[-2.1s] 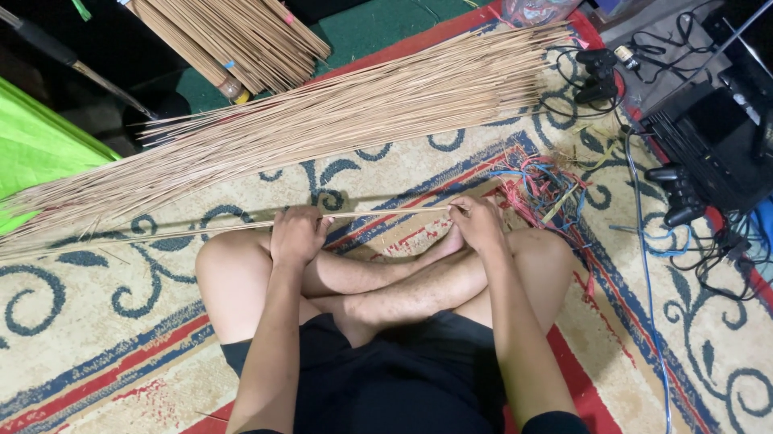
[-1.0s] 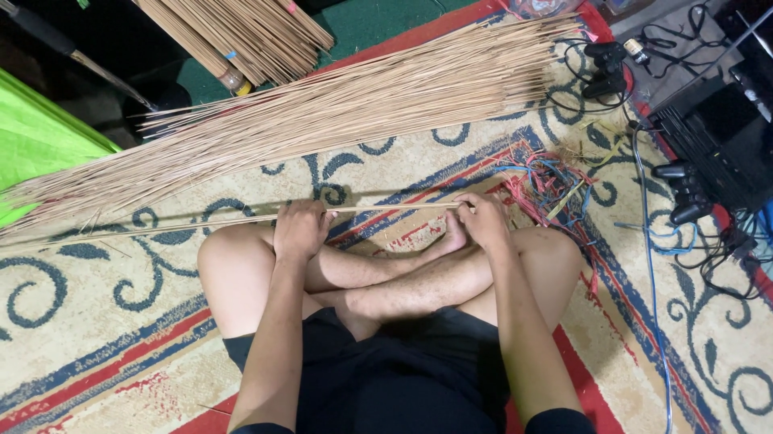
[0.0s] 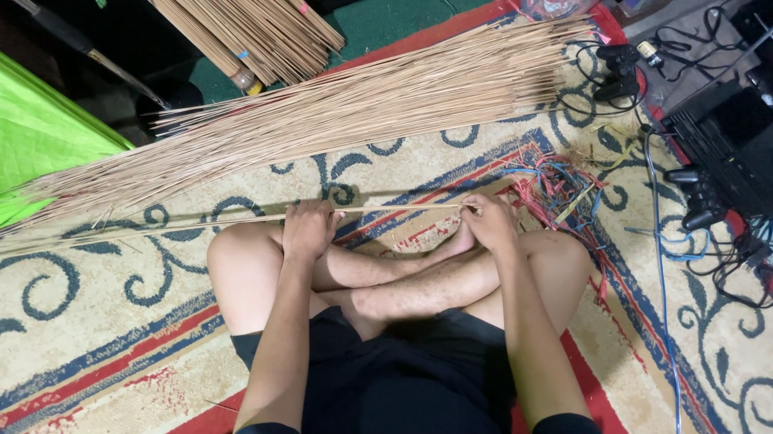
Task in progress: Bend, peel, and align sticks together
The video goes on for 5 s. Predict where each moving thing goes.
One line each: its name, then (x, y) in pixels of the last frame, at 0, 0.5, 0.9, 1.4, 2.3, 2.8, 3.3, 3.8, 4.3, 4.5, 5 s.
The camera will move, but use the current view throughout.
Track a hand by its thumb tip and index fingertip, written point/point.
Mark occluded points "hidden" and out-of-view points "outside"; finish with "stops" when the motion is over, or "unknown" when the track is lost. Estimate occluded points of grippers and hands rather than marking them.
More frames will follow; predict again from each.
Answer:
small bunch of thin sticks: (257, 218) (256, 220) (257, 220) (261, 219) (257, 226) (257, 229) (247, 232) (245, 238) stops
left hand: (342, 211)/(327, 217) (342, 214)/(324, 213) (348, 218)/(329, 217) (341, 215)/(327, 214) (343, 220)/(334, 215) (340, 223)/(332, 212) (334, 192)/(324, 177) (336, 193)/(326, 174) (328, 193)/(321, 183) (326, 193)/(322, 189) (332, 188)/(328, 189)
right hand: (460, 212)/(462, 204) (464, 218)/(466, 202) (509, 190)/(510, 173) (496, 170)/(482, 176) (452, 211)/(459, 208) (449, 216)/(454, 210) (451, 213)/(451, 204) (465, 202)/(460, 198) (438, 192)/(434, 173) (437, 194)/(438, 167) (445, 181)/(448, 175)

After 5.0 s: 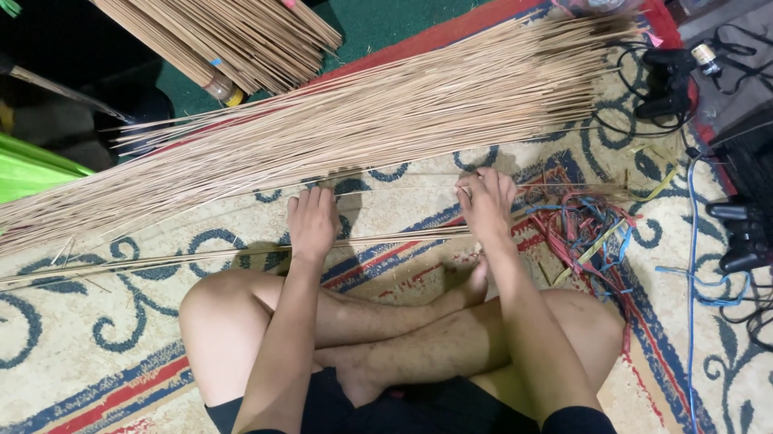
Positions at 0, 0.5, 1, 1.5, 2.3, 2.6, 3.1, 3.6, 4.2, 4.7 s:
single thin stick: (336, 193) (266, 242) (282, 317) (259, 345) (338, 339) (354, 343) (324, 353) (301, 343) (280, 347) (289, 348)
left hand: (333, 200)/(329, 201) (286, 240)/(281, 240) (310, 313)/(298, 326) (353, 338)/(342, 346) (335, 341)/(313, 352) (351, 347)/(330, 349) (341, 352)/(317, 359) (319, 347)/(304, 350) (335, 342)/(321, 348) (330, 346)/(316, 355)
right hand: (457, 193)/(460, 187) (500, 220)/(493, 216) (485, 299)/(483, 287) (474, 335)/(473, 326) (500, 343)/(500, 338) (455, 350)/(458, 342) (478, 354)/(483, 343) (509, 345)/(516, 339) (487, 346)/(493, 344) (493, 347)/(482, 337)

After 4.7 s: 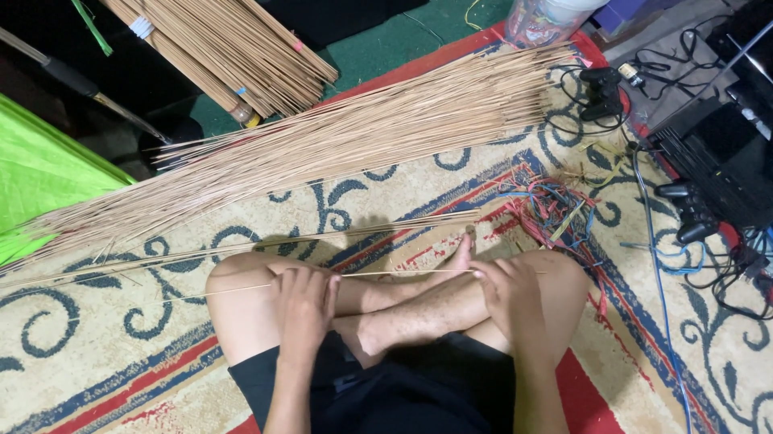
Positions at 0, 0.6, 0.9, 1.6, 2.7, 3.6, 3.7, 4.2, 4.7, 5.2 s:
single thin stick: (302, 280) (342, 284) (379, 272) (396, 281) (282, 284) (315, 281) (314, 285) (332, 288) (363, 284) (350, 279)
left hand: (337, 277)/(325, 288) (374, 283)/(360, 290) (335, 277)/(324, 288) (351, 283)/(338, 294) (315, 279)/(303, 284) (327, 281)/(317, 281) (341, 285)/(330, 287) (355, 289)/(342, 298) (344, 287)/(331, 291) (326, 283)/(315, 290)
right hand: (477, 275)/(468, 268) (453, 281)/(448, 276) (485, 274)/(480, 269) (446, 286)/(445, 279) (471, 280)/(467, 271) (467, 282)/(466, 276) (452, 289)/(454, 280) (439, 290)/(440, 286) (445, 288)/(445, 284) (461, 283)/(463, 276)

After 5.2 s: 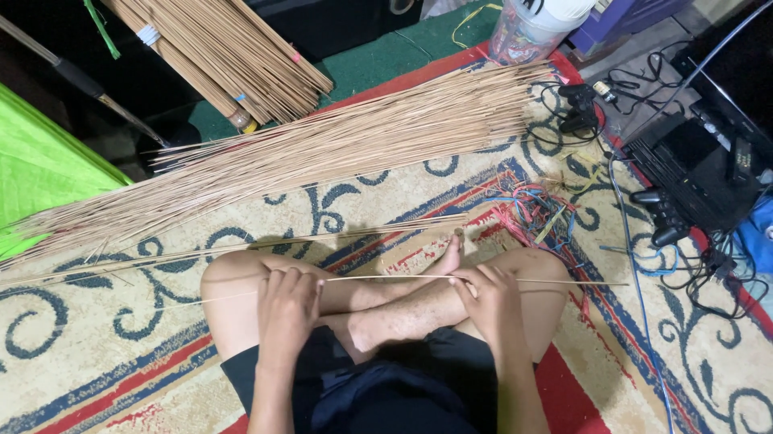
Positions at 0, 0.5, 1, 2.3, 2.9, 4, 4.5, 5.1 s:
small bunch of thin sticks: (236, 248) (236, 248) (236, 248) (236, 248) (251, 239) (245, 246) (249, 233) (249, 236)
single thin stick: (344, 278) (288, 287) (255, 295) (256, 236) hidden hidden hidden hidden
left hand: (321, 282)/(311, 289) (317, 284)/(309, 288) (345, 284)/(333, 294) (303, 241)/(295, 240) (310, 243)/(302, 238) (313, 256)/(306, 244) (315, 237)/(307, 233) (330, 235)/(314, 234)
right hand: (452, 282)/(453, 275) (454, 279)/(459, 279) (442, 282)/(434, 275) (449, 231)/(444, 229) (435, 241)/(425, 225) (445, 252)/(440, 239) (492, 196)/(490, 190) (509, 194)/(515, 178)

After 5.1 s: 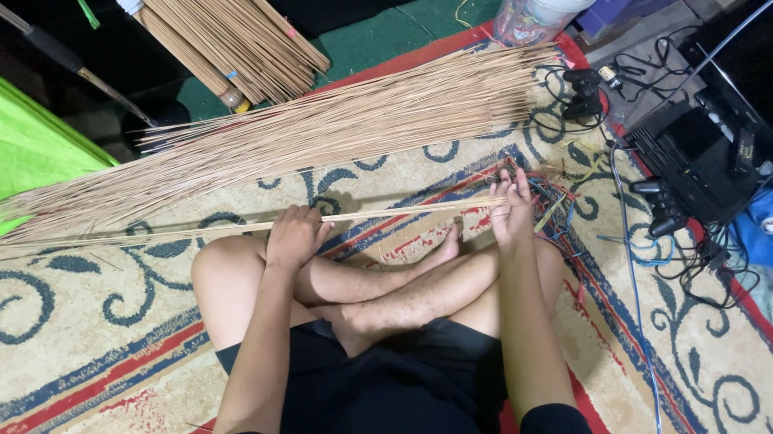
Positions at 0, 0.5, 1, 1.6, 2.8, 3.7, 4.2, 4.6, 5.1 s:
left hand: (332, 223)/(315, 222) (330, 222)/(316, 225) (333, 229)/(321, 232) (329, 226)/(318, 227) (334, 229)/(321, 233) (324, 232)/(315, 235) stops
right hand: (513, 185)/(520, 169) (505, 181)/(486, 178) (518, 182)/(518, 170) (500, 187)/(500, 171) (492, 189)/(494, 181) (450, 204)/(461, 222) (487, 183)/(462, 184) (503, 182)/(486, 177) (447, 209)/(453, 222)

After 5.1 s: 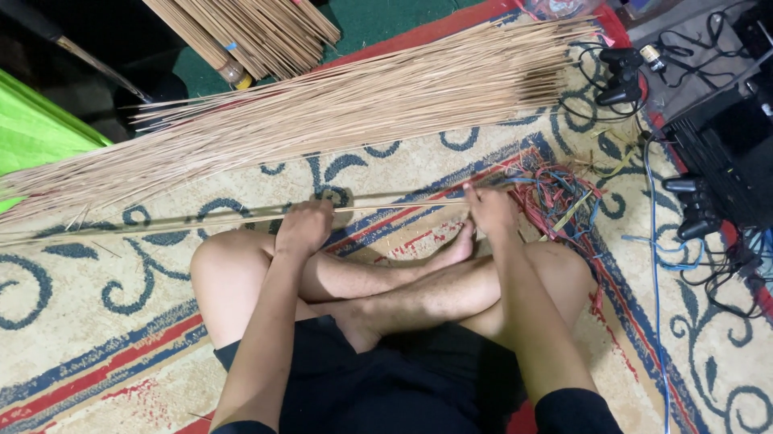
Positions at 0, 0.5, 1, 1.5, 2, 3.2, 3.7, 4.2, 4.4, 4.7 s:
small bunch of thin sticks: (251, 218) (247, 221) (247, 226) (246, 226) (243, 232) stops
single thin stick: hidden hidden hidden hidden hidden (306, 223) (264, 260) (273, 265) (276, 261) (299, 256)
left hand: (329, 216)/(324, 220) (335, 221)/(332, 215) (337, 225)/(332, 215) (335, 222)/(332, 215) (332, 203)/(321, 179) (338, 222)/(329, 223) (327, 246)/(320, 253) (338, 260)/(320, 270) (370, 261)/(353, 269) (330, 257)/(320, 264)
right hand: (462, 194)/(467, 208) (445, 218)/(448, 213) (446, 217)/(447, 215) (444, 218)/(444, 211) (442, 215)/(438, 192) (495, 207)/(495, 199) (470, 240)/(469, 233) (475, 254)/(470, 249) (441, 267)/(437, 264) (489, 254)/(486, 249)

